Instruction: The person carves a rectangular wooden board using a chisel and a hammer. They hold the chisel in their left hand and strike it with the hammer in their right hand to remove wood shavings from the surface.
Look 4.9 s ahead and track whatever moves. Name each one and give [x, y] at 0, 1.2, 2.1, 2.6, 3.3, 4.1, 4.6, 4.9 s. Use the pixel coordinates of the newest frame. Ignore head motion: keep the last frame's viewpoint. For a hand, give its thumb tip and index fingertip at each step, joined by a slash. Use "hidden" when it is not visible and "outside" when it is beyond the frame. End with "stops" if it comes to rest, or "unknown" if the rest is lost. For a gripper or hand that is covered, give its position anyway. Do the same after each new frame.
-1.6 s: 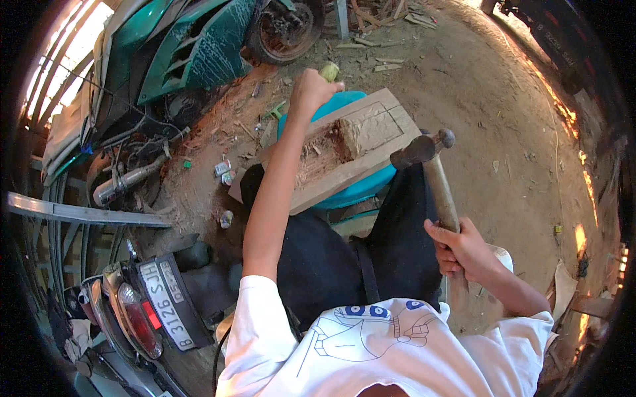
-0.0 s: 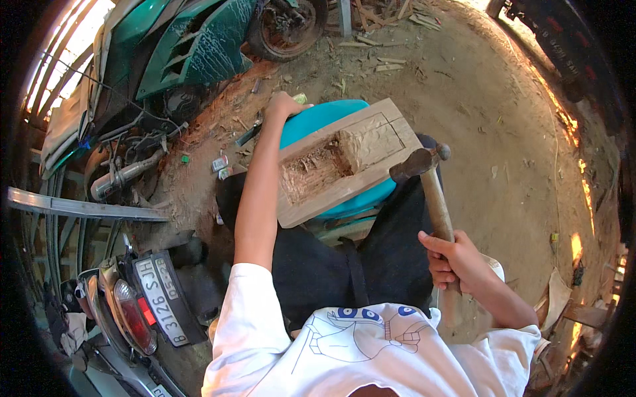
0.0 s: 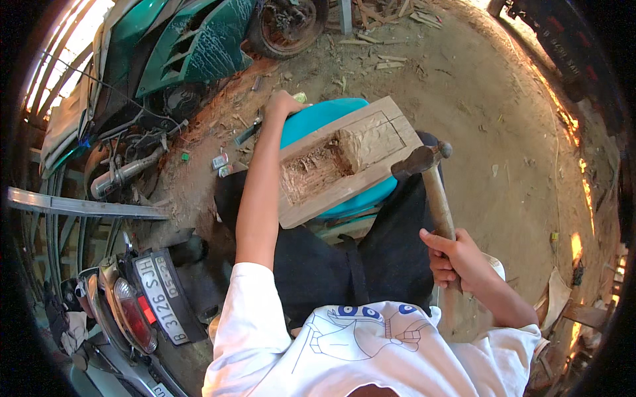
chisel with yellow-green handle: [297, 99] [265, 103] [273, 108] [264, 111] [262, 121] [281, 119] [275, 99] [283, 123]
left hand: [312, 108]/[284, 107] [291, 75]/[289, 114] [302, 83]/[297, 116] [291, 84]/[287, 121] [291, 94]/[288, 127] [310, 94]/[302, 124] [304, 75]/[295, 108] [313, 95]/[306, 126]

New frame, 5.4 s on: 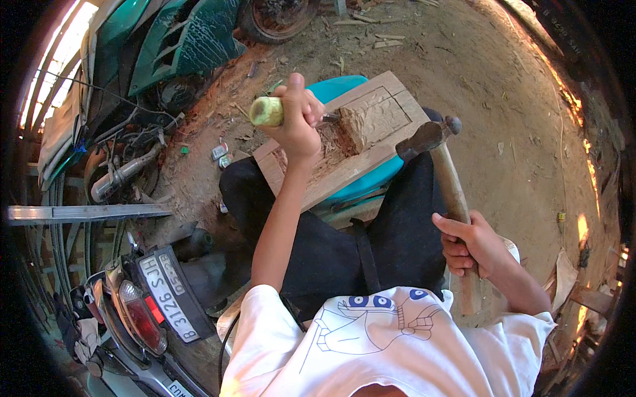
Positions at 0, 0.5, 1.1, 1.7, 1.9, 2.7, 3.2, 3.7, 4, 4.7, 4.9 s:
chisel with yellow-green handle: [272, 112] [273, 119] [377, 149] [400, 138] [400, 134] [396, 139] [402, 142] [404, 140] [402, 139] [406, 149] [388, 138]
ball-peen hammer with wooden handle: [449, 182] [452, 180] [470, 169] [504, 216] [525, 203] [485, 185] [499, 202] [525, 251] [540, 231] [495, 207] [485, 229]
left hand: [294, 78]/[296, 111] [292, 82]/[296, 120] [390, 125]/[374, 142] [414, 143]/[401, 133] [414, 140]/[399, 132] [411, 145]/[401, 134] [413, 146]/[402, 136] [416, 145]/[404, 136] [415, 146]/[404, 135] [411, 147]/[398, 137] [398, 124]/[380, 126]
right hand: [437, 216]/[461, 236] [439, 212]/[465, 233] [441, 223]/[454, 237] [468, 219]/[477, 236] [470, 220]/[479, 233] [474, 201]/[480, 219] [469, 203]/[479, 217] [461, 226]/[471, 236] [476, 213]/[483, 229] [459, 221]/[469, 224] [451, 241]/[464, 228]

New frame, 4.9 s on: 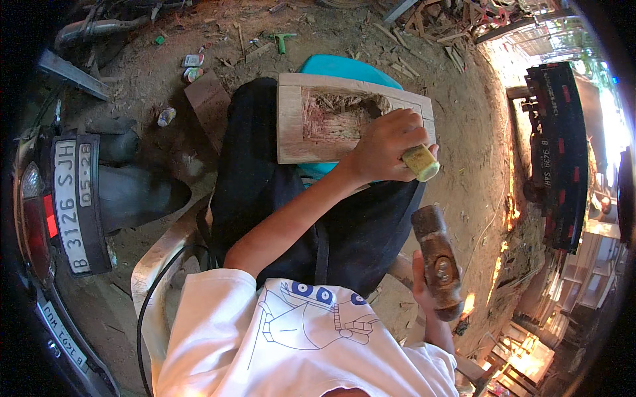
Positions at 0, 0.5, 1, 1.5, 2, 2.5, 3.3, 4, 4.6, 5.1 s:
chisel with yellow-green handle: [417, 160] [424, 144] [433, 145] [438, 135] [442, 91] [443, 110] [445, 107] [443, 106] [443, 108] [439, 98]
ball-peen hammer with wooden handle: [438, 268] [452, 248] [513, 296] [521, 291] [520, 272] [530, 215] [525, 162] [527, 161] [533, 176] [514, 167]
left hand: [431, 156]/[420, 148] [433, 140]/[418, 131] [437, 146]/[429, 133] [441, 134]/[433, 127] [441, 94]/[433, 88] [438, 116]/[434, 105] [440, 118]/[435, 102] [437, 114]/[433, 101] [439, 118]/[434, 103] [437, 107]/[427, 100]
right hand: [406, 266]/[420, 260] [417, 248]/[426, 259] [468, 264]/[467, 282] [472, 258]/[472, 278] [473, 243]/[473, 261] [473, 223]/[480, 238] [492, 210]/[503, 215] [501, 206]/[508, 214] [487, 201]/[500, 214] [472, 213]/[487, 221]

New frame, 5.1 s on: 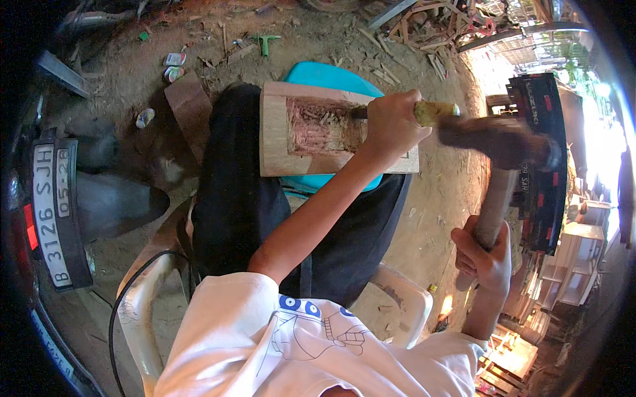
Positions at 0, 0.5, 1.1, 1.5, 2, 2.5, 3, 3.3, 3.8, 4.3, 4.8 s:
chisel with yellow-green handle: [428, 113] [428, 118] [423, 114] [417, 111] [420, 115] [417, 113] [420, 116] [416, 113] [400, 95] [328, 13] [350, 65]
ball-peen hammer with wooden handle: [500, 185] [517, 191] [498, 179] [513, 183] [520, 194] [522, 188] [487, 177] [483, 189] [435, 211] [422, 209] [419, 207]
left hand: [425, 122]/[416, 114] [421, 127]/[419, 112] [420, 122]/[417, 111] [418, 123]/[413, 112] [421, 125]/[418, 114] [415, 120]/[412, 112] [419, 120]/[410, 115] [417, 122]/[411, 116] [412, 99]/[405, 104] [376, 14]/[342, 45] [389, 66]/[367, 80]
right hand: [457, 227]/[471, 234] [472, 221]/[479, 234] [462, 220]/[469, 232] [474, 215]/[481, 232] [469, 205]/[478, 223] [481, 212]/[490, 227] [458, 203]/[464, 211] [451, 211]/[457, 222] [412, 231]/[419, 243] [410, 227]/[410, 242] [408, 228]/[409, 242]

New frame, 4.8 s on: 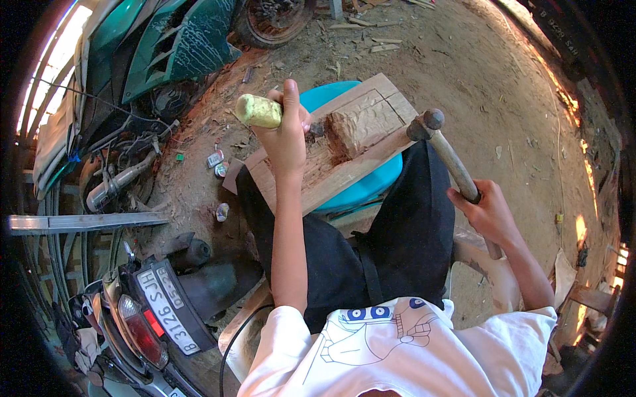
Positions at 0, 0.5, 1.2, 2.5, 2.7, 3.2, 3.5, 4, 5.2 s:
chisel with yellow-green handle: [266, 113] [250, 118] [244, 106] [247, 97] [244, 113] [292, 88] [282, 83] [301, 90] [307, 102]
ball-peen hammer with wooden handle: [453, 164] [453, 162] [447, 159] [445, 157] [436, 154] [431, 155] [421, 149] [449, 146] [462, 168]
left hand: [292, 82]/[291, 107] [265, 87]/[270, 111] [257, 74]/[268, 104] [267, 76]/[266, 101] [259, 85]/[267, 106] [298, 87]/[286, 88] [294, 90]/[286, 91] [309, 97]/[292, 100] [311, 105]/[300, 105]
right hand: [451, 194]/[465, 206] [451, 192]/[468, 205] [447, 190]/[459, 197] [447, 193]/[458, 200] [443, 190]/[453, 195] [434, 187]/[444, 188] [423, 180]/[430, 182] [440, 174]/[456, 193] [448, 200]/[456, 212]

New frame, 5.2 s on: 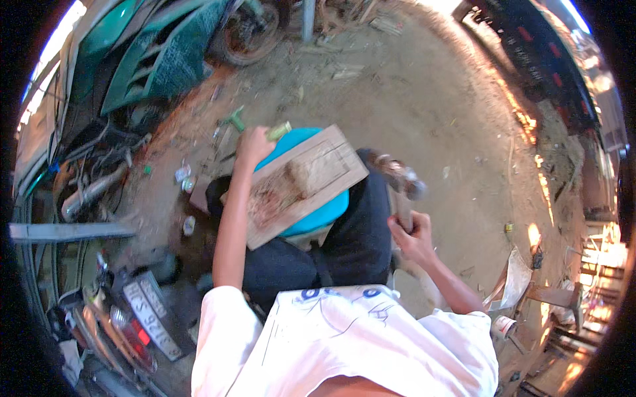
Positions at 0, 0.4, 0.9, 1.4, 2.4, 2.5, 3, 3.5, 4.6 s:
chisel with yellow-green handle: [275, 133] [259, 118] [224, 158] [249, 164] [239, 185] [234, 188] [248, 187] [266, 169] [346, 154]
ball-peen hammer with wooden handle: [399, 198] [361, 219] [373, 209] [375, 213] [376, 215] [376, 215] [377, 213] [382, 207] [448, 203]
left hand: [279, 136]/[269, 135] [271, 109]/[267, 117] [230, 144]/[249, 158] [269, 158]/[269, 165] [248, 159]/[254, 172] [236, 162]/[252, 180] [258, 161]/[263, 178] [278, 148]/[278, 159] [355, 161]/[337, 157]
right hand: [387, 224]/[394, 232] [346, 248]/[360, 260] [344, 238]/[358, 245] [349, 236]/[361, 249] [355, 235]/[363, 251] [355, 235]/[362, 252] [355, 235]/[362, 251] [355, 232]/[363, 243] [415, 227]/[418, 235]

